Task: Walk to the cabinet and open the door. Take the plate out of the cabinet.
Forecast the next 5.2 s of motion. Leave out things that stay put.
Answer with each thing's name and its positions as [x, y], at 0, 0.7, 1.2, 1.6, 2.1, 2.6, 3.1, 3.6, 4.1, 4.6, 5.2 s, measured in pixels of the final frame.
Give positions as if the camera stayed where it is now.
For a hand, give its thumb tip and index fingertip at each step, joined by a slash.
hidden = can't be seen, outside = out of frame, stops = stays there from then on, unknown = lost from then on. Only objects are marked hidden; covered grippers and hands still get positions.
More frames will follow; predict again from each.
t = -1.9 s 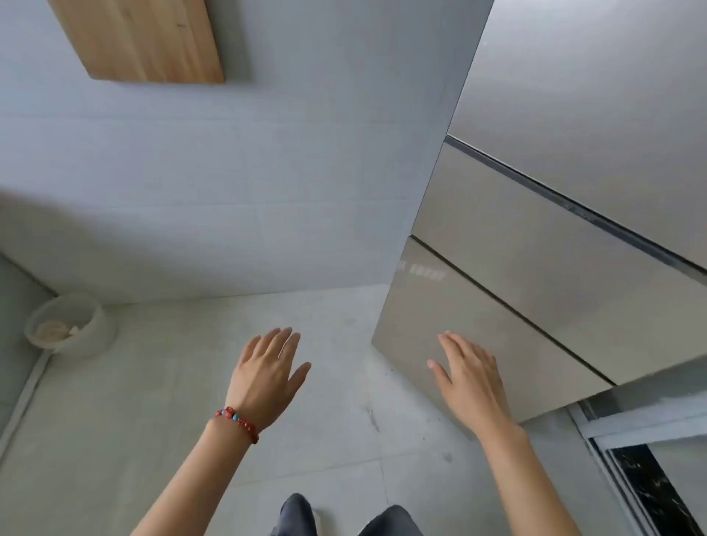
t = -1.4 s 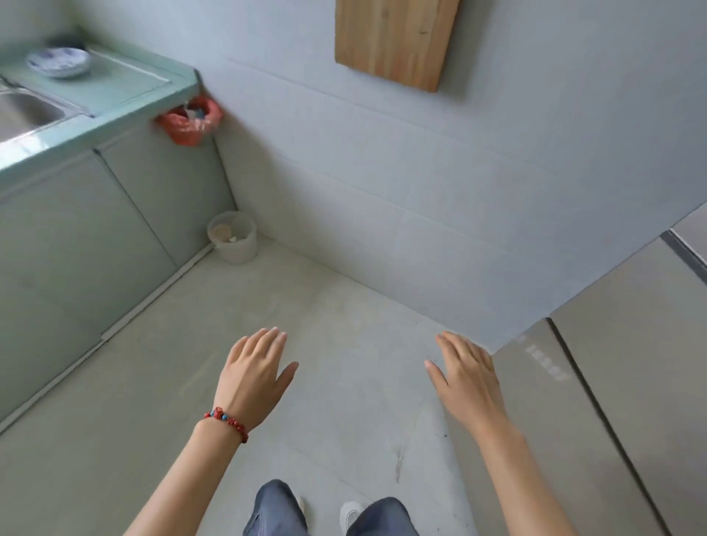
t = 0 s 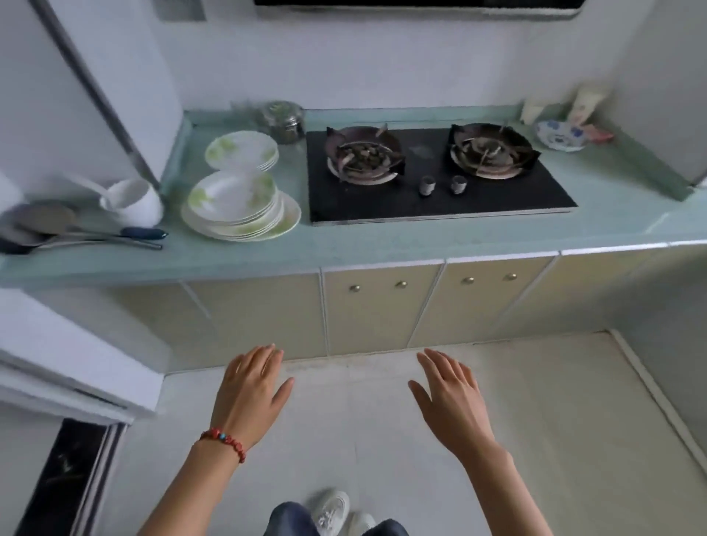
left-hinged beige cabinet door: [168, 324] [168, 324] [168, 324] [168, 324] [162, 318] [112, 336] [89, 356] [77, 378] [51, 382] [68, 407] [68, 407]
right-hinged beige cabinet door: [265, 316] [265, 316] [265, 316] [265, 316] [263, 304] [269, 313] [276, 337] [301, 354] [315, 347] stops
left hand: [292, 358]/[273, 372] [134, 336]/[125, 350] [114, 307]/[116, 319] [154, 292]/[152, 286] [158, 283]/[151, 276] [132, 332]/[126, 331] [81, 379]/[68, 382] [11, 421]/[4, 418] outside [116, 398]/[119, 390] [190, 342]/[187, 348]
right hand: [412, 376]/[422, 350] [245, 339]/[252, 317] [197, 299]/[209, 285] [192, 289]/[193, 281] [185, 284]/[185, 278] [190, 317]/[188, 322] [219, 365]/[216, 372] [287, 392]/[291, 388] [252, 416]/[274, 405] [215, 392]/[230, 370] [257, 350]/[266, 335]

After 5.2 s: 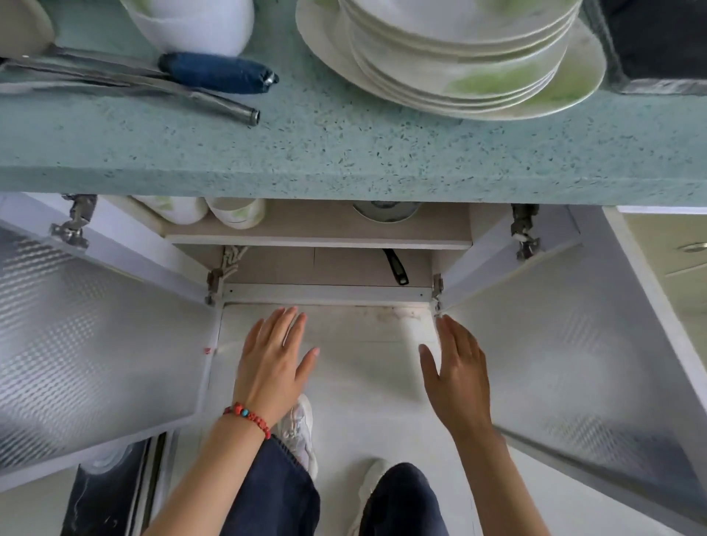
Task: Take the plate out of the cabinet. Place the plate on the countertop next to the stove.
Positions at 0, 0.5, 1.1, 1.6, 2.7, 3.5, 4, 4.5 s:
blue-and-white floral plate: [387, 209] [387, 209] [387, 209] [382, 197] [375, 241] [395, 328] [671, 529] hidden
left hand: [319, 333]/[298, 326] [332, 288]/[319, 274] [343, 217]/[334, 201] [348, 183]/[346, 183] [335, 229]/[343, 220] [314, 318]/[323, 292] [439, 381]/[473, 336] outside
right hand: [425, 348]/[440, 320] [406, 296]/[417, 281] [415, 225]/[426, 213] [423, 186]/[422, 185] [424, 236]/[416, 231] [466, 329]/[459, 315] outside unknown

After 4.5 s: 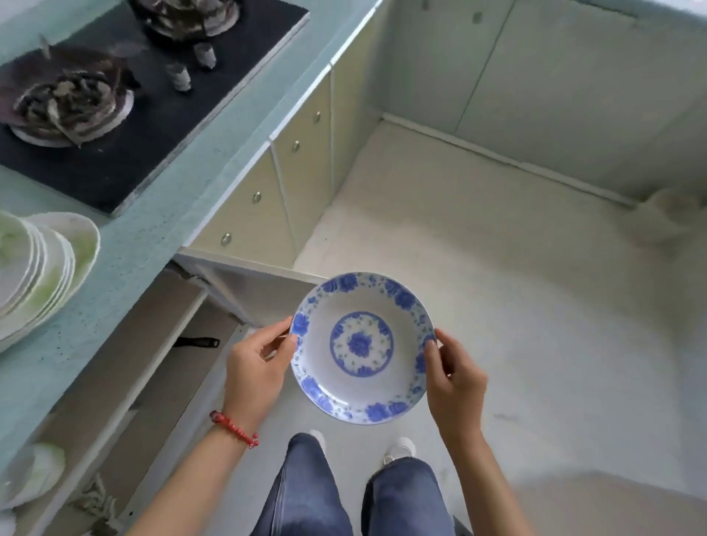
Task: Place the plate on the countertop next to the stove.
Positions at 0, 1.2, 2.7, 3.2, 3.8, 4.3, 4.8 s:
blue-and-white floral plate: [361, 347] [662, 200] outside outside outside outside outside
left hand: [295, 338]/[296, 312] [612, 172]/[624, 153] outside outside outside outside outside
right hand: [429, 345]/[426, 331] outside outside outside outside outside outside

